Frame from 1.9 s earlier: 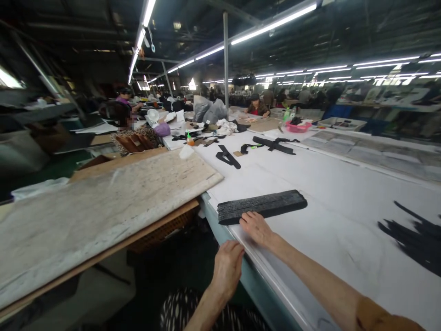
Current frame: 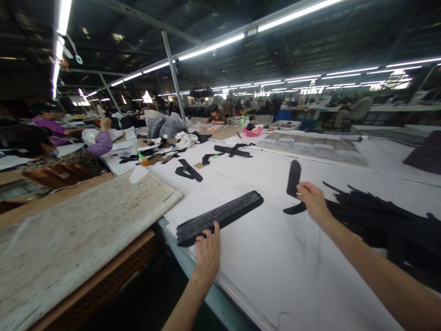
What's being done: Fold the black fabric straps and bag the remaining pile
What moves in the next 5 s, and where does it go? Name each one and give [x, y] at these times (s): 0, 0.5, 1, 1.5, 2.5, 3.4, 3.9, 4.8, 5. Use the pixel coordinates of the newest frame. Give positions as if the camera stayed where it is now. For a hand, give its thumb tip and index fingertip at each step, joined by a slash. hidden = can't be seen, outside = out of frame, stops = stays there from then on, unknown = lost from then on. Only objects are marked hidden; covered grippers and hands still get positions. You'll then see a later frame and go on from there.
black fabric strap: [298, 195] [257, 239] [260, 239] [260, 241] [260, 244] [259, 246] [254, 248] [235, 270] [230, 278]
left hand: [210, 243]/[216, 225] [216, 249]/[217, 253] [213, 269]/[221, 259] [209, 267]/[218, 264] [210, 273]/[218, 274] [192, 282]/[202, 276] [207, 273]/[207, 285] [190, 298]/[189, 306] [187, 305]/[184, 316]
right hand: [297, 184]/[298, 186] [239, 254]/[238, 260] [231, 254]/[224, 254] [227, 256]/[224, 260] [226, 265]/[226, 268] [228, 267]/[222, 269] [221, 270]/[221, 272] [243, 261]/[238, 264] [236, 267]/[232, 272]

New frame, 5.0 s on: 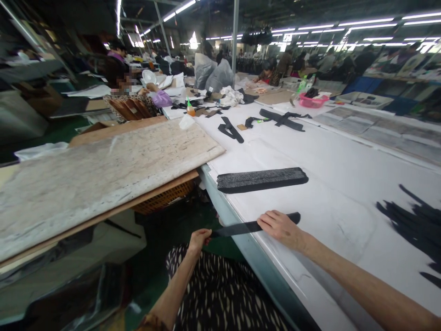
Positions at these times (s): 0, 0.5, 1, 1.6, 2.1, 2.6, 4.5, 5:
black fabric strap: [254, 227] [246, 228] [247, 228] [220, 238] [215, 240] [218, 240] [264, 213] hidden
left hand: [215, 229]/[211, 235] [213, 224]/[214, 227] [244, 225]/[242, 232] [224, 234]/[222, 241] [220, 236]/[217, 244] [218, 239]/[213, 248] unknown
right hand: [265, 221]/[259, 224] [252, 222]/[249, 226] [263, 221]/[261, 222] [253, 226]/[253, 228] [263, 222]/[260, 225] [272, 219]/[264, 221] [300, 196]/[307, 208] unknown

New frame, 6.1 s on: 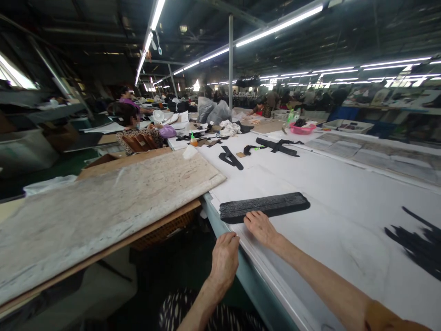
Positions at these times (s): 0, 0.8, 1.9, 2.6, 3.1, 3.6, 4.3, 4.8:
black fabric strap: hidden [266, 212] [417, 207] [297, 236] stops
left hand: [233, 243]/[242, 241] [238, 231]/[244, 225] [246, 220]/[253, 207] [252, 226]/[255, 234] [247, 243]/[254, 233] [244, 237]/[251, 239] [246, 245]/[250, 248] [234, 247]/[244, 245]
right hand: [250, 222]/[247, 225] [247, 215]/[244, 220] [433, 198]/outside [278, 242]/[273, 245] [268, 238]/[261, 235] [263, 235]/[262, 239] [266, 242]/[264, 244] [266, 244]/[258, 241]

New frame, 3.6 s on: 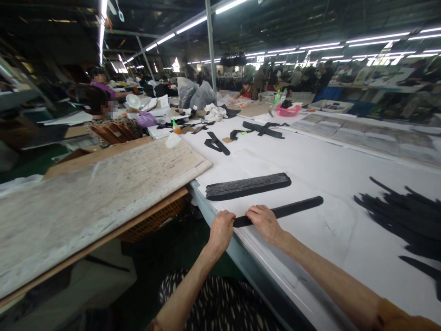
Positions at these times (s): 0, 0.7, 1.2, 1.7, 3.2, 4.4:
black fabric strap: [278, 212] [279, 212] [278, 213] [273, 216] [240, 237] [214, 252]
left hand: [230, 219]/[237, 220] [232, 225]/[236, 228] [221, 229]/[230, 226] [228, 223]/[227, 233] [203, 245]/[203, 250] [215, 250]/[214, 258]
right hand: [248, 215]/[247, 219] [250, 221]/[249, 223] [251, 222]/[243, 221] [243, 227]/[237, 226] [242, 232]/[241, 236] [245, 232]/[244, 235]

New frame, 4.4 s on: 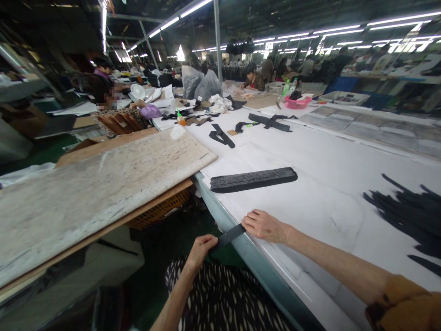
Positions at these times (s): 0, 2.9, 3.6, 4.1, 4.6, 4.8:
black fabric strap: [218, 241] [286, 203] hidden hidden hidden hidden
right hand: [248, 224]/[247, 226] [340, 188]/[340, 192] outside [258, 198]/[256, 197] [238, 194]/[233, 194] [237, 189]/[235, 193]

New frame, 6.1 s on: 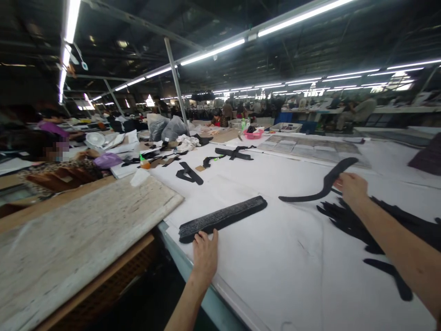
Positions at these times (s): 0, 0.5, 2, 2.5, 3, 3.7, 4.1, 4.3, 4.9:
black fabric strap: [325, 188] [276, 230] [259, 246] [260, 248] [260, 247] [253, 253] [248, 260] [246, 262] [227, 285]
left hand: [206, 244]/[214, 230] [224, 243]/[228, 245] [207, 273]/[215, 274] [209, 281]/[217, 276] [194, 293]/[207, 281] [205, 280]/[206, 291] [200, 291]/[200, 301] [199, 294]/[199, 302] [187, 317]/[183, 330]
right hand: [338, 173]/[340, 175] [257, 232]/[253, 237] [225, 263]/[226, 267] [228, 267]/[227, 269] [229, 267]/[222, 268] [221, 275]/[220, 278] [237, 265]/[234, 269] [243, 264]/[238, 267] [234, 273]/[231, 278]

